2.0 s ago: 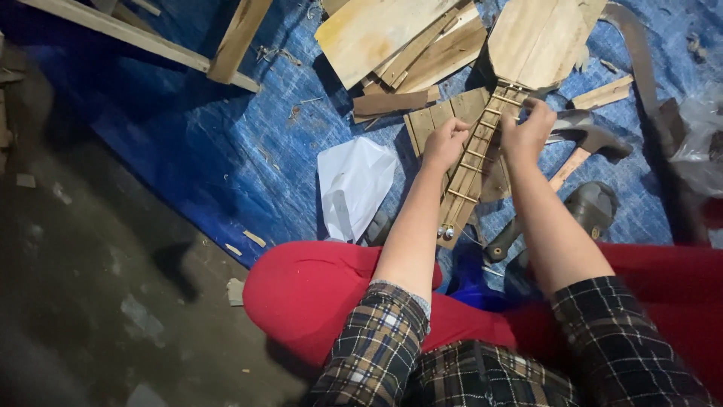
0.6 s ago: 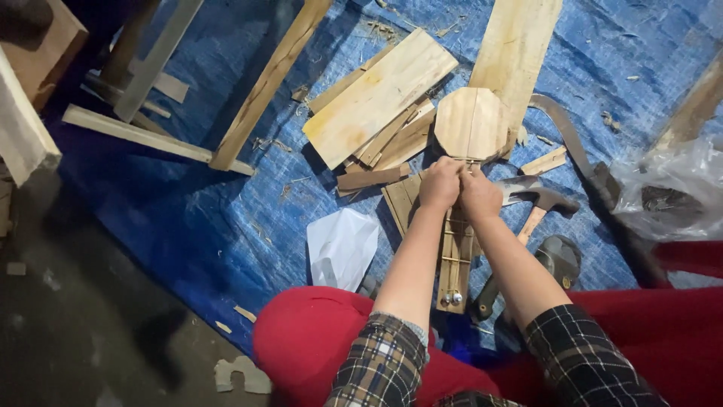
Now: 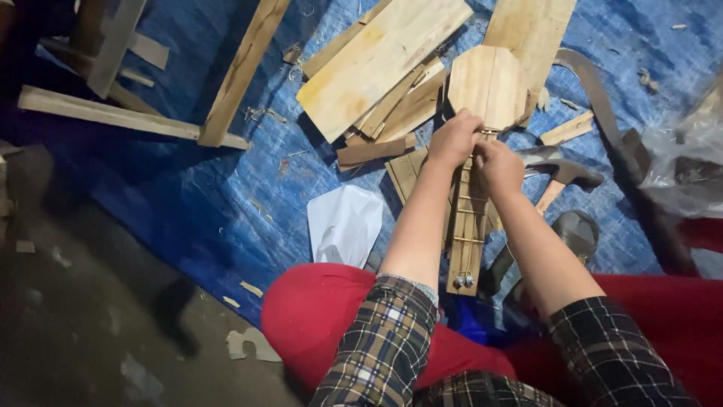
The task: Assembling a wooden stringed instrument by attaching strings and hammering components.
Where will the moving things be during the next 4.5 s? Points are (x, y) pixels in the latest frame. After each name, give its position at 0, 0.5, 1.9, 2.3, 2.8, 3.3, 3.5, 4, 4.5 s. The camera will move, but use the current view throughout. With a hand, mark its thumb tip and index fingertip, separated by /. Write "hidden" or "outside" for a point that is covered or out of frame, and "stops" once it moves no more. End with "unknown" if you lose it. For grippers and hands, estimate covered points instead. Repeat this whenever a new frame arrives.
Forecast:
left hand: (479, 137)/(480, 131) (475, 142)/(472, 137) (466, 135)/(469, 137) (470, 134)/(477, 132) (473, 141)/(476, 136) (467, 142)/(463, 139) (467, 140)/(461, 138) (471, 136)/(466, 139) (468, 140)/(461, 145)
right hand: (479, 157)/(477, 153) (486, 148)/(487, 143) (473, 142)/(479, 144) (483, 149)/(480, 148) (484, 154)/(478, 151) (483, 159)/(482, 162) (483, 156)/(480, 159) (483, 161)/(478, 151) (483, 178)/(476, 181)

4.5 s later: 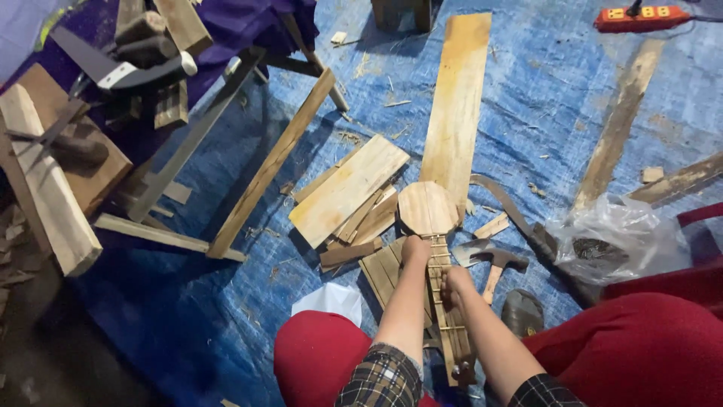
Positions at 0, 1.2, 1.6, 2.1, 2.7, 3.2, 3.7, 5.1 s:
wooden stringed instrument with octagonal body: (437, 249) (322, 215) (240, 237) (228, 238) stops
left hand: (427, 241)/(423, 246) (315, 213)/(312, 214) (233, 240)/(231, 242) (215, 244)/(211, 246) (215, 243)/(210, 245) (213, 241)/(209, 243) (212, 241)/(210, 243) (219, 239)/(214, 242)
right hand: (445, 272)/(439, 274) (355, 255)/(357, 233) (315, 289)/(311, 289) (319, 284)/(312, 283) (314, 288)/(306, 286) (315, 288)/(309, 290) (315, 288)/(311, 290) (321, 285)/(318, 288)

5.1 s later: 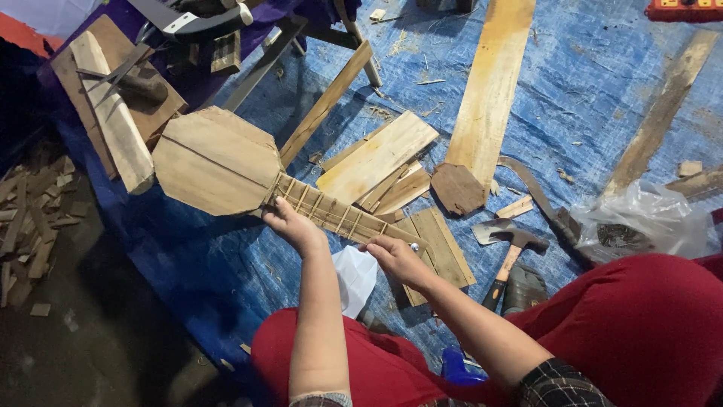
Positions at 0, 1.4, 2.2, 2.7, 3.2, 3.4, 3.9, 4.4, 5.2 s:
wooden stringed instrument with octagonal body: (289, 191) (288, 191) (291, 183) (291, 174) (303, 173) (296, 175) (299, 179) (307, 179) (299, 183)
left hand: (280, 195)/(272, 199) (278, 196)/(268, 199) (284, 190)/(275, 193) (281, 182)/(275, 195) (294, 186)/(297, 185) (286, 188)/(291, 187) (289, 191)/(294, 184) (288, 191)/(304, 184) (285, 195)/(294, 191)
right hand: (369, 249)/(364, 253) (367, 248)/(363, 254) (389, 219)/(388, 217) (430, 207)/(433, 205) (454, 213)/(454, 211) (467, 209)/(470, 207) (466, 205)/(466, 203) (473, 205)/(475, 200) (468, 207)/(468, 205)

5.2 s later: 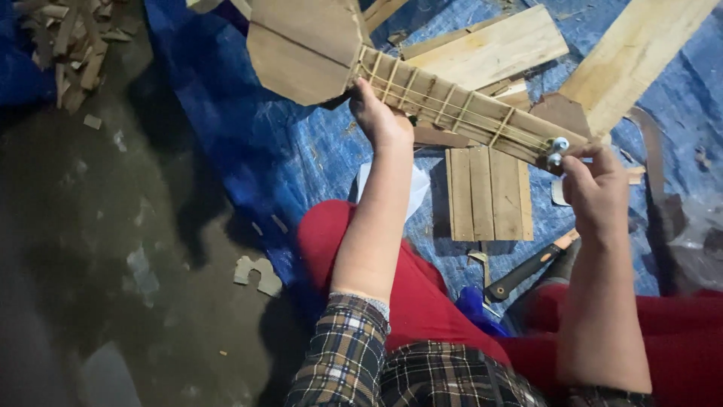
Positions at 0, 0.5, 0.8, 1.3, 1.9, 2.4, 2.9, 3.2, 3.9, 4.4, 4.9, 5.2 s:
wooden stringed instrument with octagonal body: (375, 71) (370, 81) (366, 76) (410, 63) (515, 115) (532, 142) (540, 140) stops
left hand: (355, 82)/(363, 82) (344, 79)/(346, 92) (342, 72)/(343, 88) (390, 62)/(393, 70) (508, 118)/(497, 122) (515, 170)/(506, 166) (505, 175)/(498, 178) (490, 200)/(482, 199) (477, 211)/(463, 197) (490, 209)/(476, 202) (477, 194)/(474, 200) (475, 196)/(469, 202)
right hand: (569, 161)/(571, 158) (548, 157)/(550, 162) (514, 166)/(515, 174) (483, 185)/(478, 186) (480, 224)/(481, 219) (487, 220)/(490, 216) (488, 210)/(492, 207) (485, 208)/(488, 205) (493, 207)/(494, 209) stops

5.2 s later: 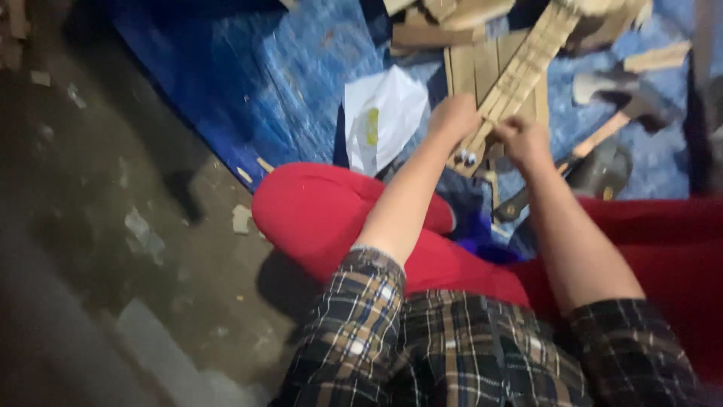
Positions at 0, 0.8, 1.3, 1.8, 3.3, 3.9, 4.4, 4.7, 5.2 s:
wooden stringed instrument with octagonal body: (557, 23) (558, 22) (554, 28) outside (600, 34) (603, 25) (608, 26) (612, 21) (606, 41)
left hand: (472, 112)/(466, 120) (469, 125)/(465, 128) (477, 128)/(455, 113) (530, 103)/(511, 97) (559, 113)/(571, 115) (576, 72)/(596, 105) (582, 82)/(595, 104) (585, 115)/(607, 115) (589, 117)/(598, 131)
right hand: (492, 129)/(499, 129) (486, 124)/(494, 124) (491, 122)/(495, 124) (538, 81)/(544, 82) (516, 159)/(521, 155) (542, 187)/(541, 182) (580, 178)/(567, 181) (618, 167)/(612, 166) (633, 157)/(629, 162)

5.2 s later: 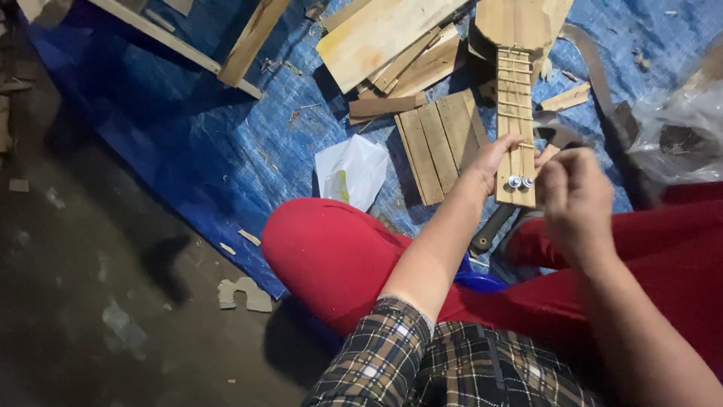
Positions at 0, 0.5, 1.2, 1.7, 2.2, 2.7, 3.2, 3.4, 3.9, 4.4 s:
left hand: (519, 138)/(532, 149) (505, 108)/(527, 128) (521, 141)/(527, 143) (535, 122)/(529, 132) (517, 136)/(529, 144) (514, 136)/(529, 139) (512, 142)/(529, 144) (514, 148)/(529, 148) (505, 145)/(506, 148) (503, 146)/(508, 144)
right hand: (552, 165)/(551, 170) (485, 204)/(487, 203) (560, 125)/(553, 131) (471, 155)/(474, 151) (508, 225)/(520, 224) (510, 234)/(508, 228) (582, 220)/(580, 214) (576, 186)/(589, 184) (523, 144)/(527, 147) (523, 139)/(524, 135)

